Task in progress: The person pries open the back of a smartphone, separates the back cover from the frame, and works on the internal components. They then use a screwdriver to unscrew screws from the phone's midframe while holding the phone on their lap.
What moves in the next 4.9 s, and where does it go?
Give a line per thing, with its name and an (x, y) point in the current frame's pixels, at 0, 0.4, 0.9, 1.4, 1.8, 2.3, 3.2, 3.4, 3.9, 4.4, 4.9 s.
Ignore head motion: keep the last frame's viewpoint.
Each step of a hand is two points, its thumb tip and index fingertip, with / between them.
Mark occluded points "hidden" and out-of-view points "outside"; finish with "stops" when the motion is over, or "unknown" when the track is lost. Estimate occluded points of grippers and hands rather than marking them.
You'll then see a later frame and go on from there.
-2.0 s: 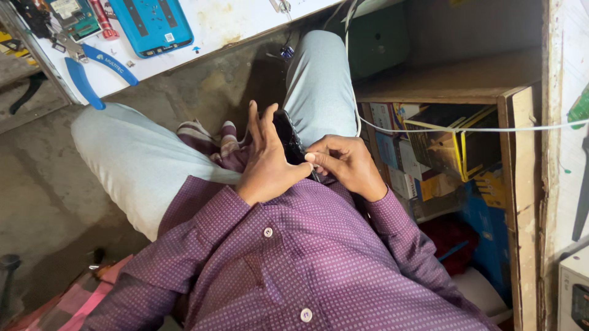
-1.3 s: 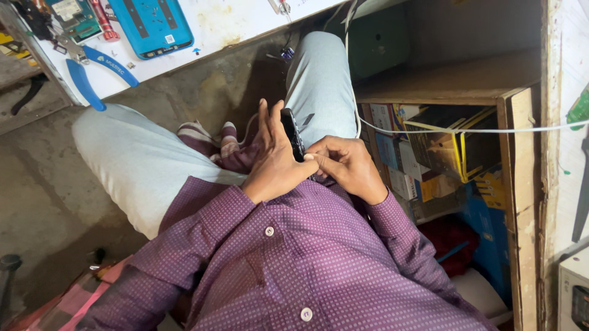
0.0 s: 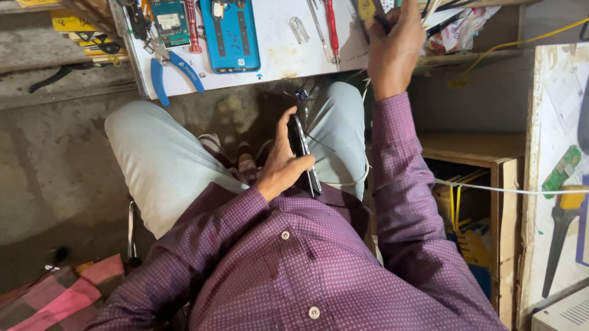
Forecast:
black smartphone with cracked display: (304, 152) (311, 153) (313, 149) (315, 149) (317, 155) (318, 160) (316, 165) (318, 165) (316, 166) (310, 164) (302, 162)
black and yellow pry card: (370, 14) (397, 81) (361, 136) (354, 130) (355, 142) (356, 142) (356, 141) (357, 138) (362, 136) (353, 136) (375, 144)
left hand: (310, 161)/(292, 106) (318, 159)/(298, 104) (327, 166)/(306, 105) (330, 165)/(306, 106) (328, 170)/(313, 113) (323, 179)/(316, 123) (322, 186)/(313, 127) (324, 187)/(316, 128) (322, 186)/(322, 131) (316, 186)/(318, 132) (309, 166)/(299, 113)
right hand: (368, 22)/outside (379, 117)/(393, 104) (341, 159)/(351, 147) (333, 152)/(340, 145) (332, 158)/(335, 155) (330, 154)/(331, 155) (328, 157)/(329, 157) (330, 154)/(331, 153) (334, 157)/(335, 162) (331, 160)/(333, 164) (348, 154)/(351, 154)

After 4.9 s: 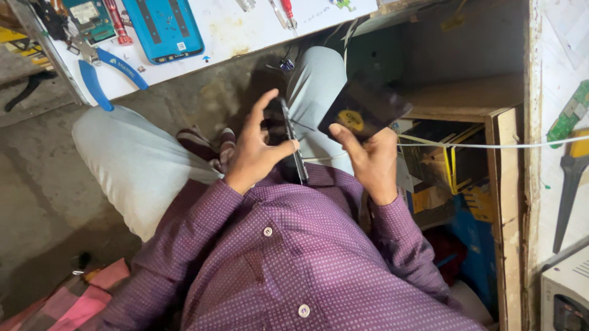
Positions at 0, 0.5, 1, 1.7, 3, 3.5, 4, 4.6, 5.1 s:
black smartphone with cracked display: (288, 141) (287, 127) (283, 122) (280, 118) (290, 116) (290, 114) stops
black and yellow pry card: (363, 110) (308, 121) (301, 110) (299, 95) (326, 71) (338, 53) (351, 32) (350, 20) (347, 12)
left hand: (297, 144)/(276, 88) (277, 121)/(258, 79) (271, 116)/(252, 81) (258, 116)/(251, 84) (262, 122)/(269, 95) (263, 123)/(277, 100) (262, 123)/(282, 101) (261, 125)/(292, 111) (257, 128)/(294, 113)
right hand: (335, 126)/(338, 125) (320, 171)/(317, 144) (316, 156)/(313, 138) (316, 145)/(312, 121) (341, 121)/(341, 97) (355, 101)/(356, 77) (367, 76)/(371, 58) (371, 54)/(370, 39) (364, 43)/(361, 29)

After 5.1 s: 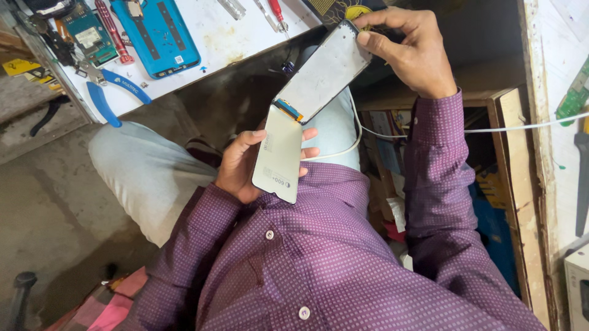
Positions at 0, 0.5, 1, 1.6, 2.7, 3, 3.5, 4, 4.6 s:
black smartphone with cracked display: (291, 112) (293, 111) (297, 110) (303, 113) (303, 117) (295, 132) (287, 137) (283, 138) (276, 131)
black and yellow pry card: (341, 9) (345, 6) (343, 1) (333, 3) (269, 59) (258, 92) (272, 70) (321, 105) (331, 102)
left hand: (260, 131)/(297, 114) (262, 136)/(303, 116) (265, 140)/(304, 113) (277, 144)/(306, 118) (302, 139)/(301, 122) (298, 138)/(297, 125) (290, 141)/(285, 136) (289, 139)/(284, 120) (268, 120)/(269, 116)
right hand: (360, 37)/(357, 24) (359, 38)/(358, 23) (357, 27)/(355, 13) (357, 31)/(354, 16) (293, 76)/(285, 65) (277, 97)/(267, 90) (283, 83)/(283, 77) (328, 121)/(324, 109) (328, 130)/(330, 104)

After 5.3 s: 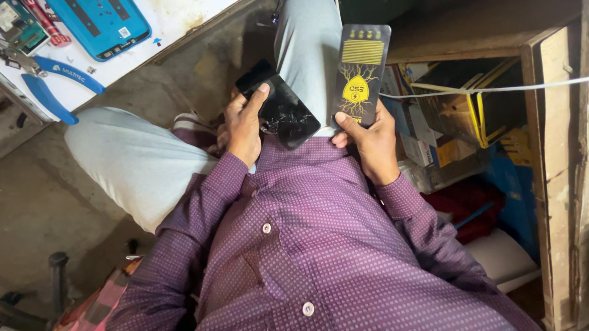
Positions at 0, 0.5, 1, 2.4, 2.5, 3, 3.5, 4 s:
black smartphone with cracked display: (279, 106) (281, 109) (285, 110) (316, 118) (322, 116) (317, 109) (314, 109) (317, 101)
black and yellow pry card: (360, 76) (343, 79) (339, 79) (431, 128) (461, 145) (420, 160) (418, 162) (395, 178)
left hand: (262, 89)/(265, 84) (266, 85)/(271, 86) (271, 86)/(276, 86) (294, 94)/(295, 75) (293, 94)/(297, 78) (293, 83)/(297, 71) (300, 87)/(297, 70) (302, 91)/(302, 74)
right hand: (340, 114)/(347, 105) (334, 117)/(338, 108) (332, 116)/(334, 115) (372, 144)/(368, 139) (380, 148)/(382, 145) (382, 160)/(374, 156) (381, 162)/(375, 161) (384, 161)/(374, 149)

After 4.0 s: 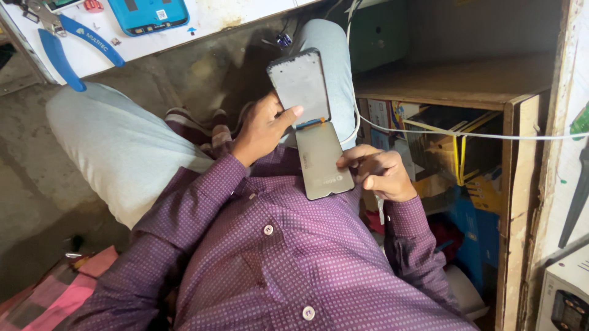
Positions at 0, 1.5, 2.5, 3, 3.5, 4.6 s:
black and yellow pry card: (379, 202) (242, 9) stops
left hand: (299, 109)/(301, 94) (299, 95)/(302, 79) (298, 93)/(300, 80) (304, 91)/(307, 75) (304, 90)/(307, 73) (302, 96)/(302, 76)
right hand: (367, 187)/(357, 175) outside outside unknown

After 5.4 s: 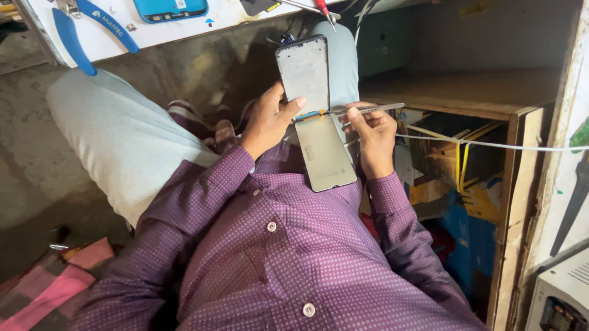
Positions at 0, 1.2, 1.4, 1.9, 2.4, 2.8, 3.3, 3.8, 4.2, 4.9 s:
black smartphone with cracked display: (313, 114) (313, 114) (313, 114) (315, 115) (316, 115) (316, 117) (321, 114) (324, 114) (325, 111) (330, 112)
metal tweezers: (364, 109) (358, 106) (358, 105) (355, 106) (357, 110) (398, 94) (340, 112) (342, 114) (378, 98) (351, 42)
left hand: (306, 97)/(304, 78) (305, 97)/(306, 81) (305, 99)/(306, 82) (308, 100)/(310, 80) (309, 98)/(310, 80) (309, 101)/(310, 82) (312, 97)/(311, 79) (313, 96)/(313, 77) (316, 96)/(315, 77) (324, 99)/(322, 83)
right hand: (351, 110)/(347, 109) (342, 107)/(340, 109) (342, 107)/(340, 108) (339, 108)/(338, 107) (341, 114)/(341, 110) (376, 101)/(375, 93) (330, 121)/(331, 109) (332, 121)/(330, 117) (357, 104)/(353, 101) (335, 67)/(326, 52)

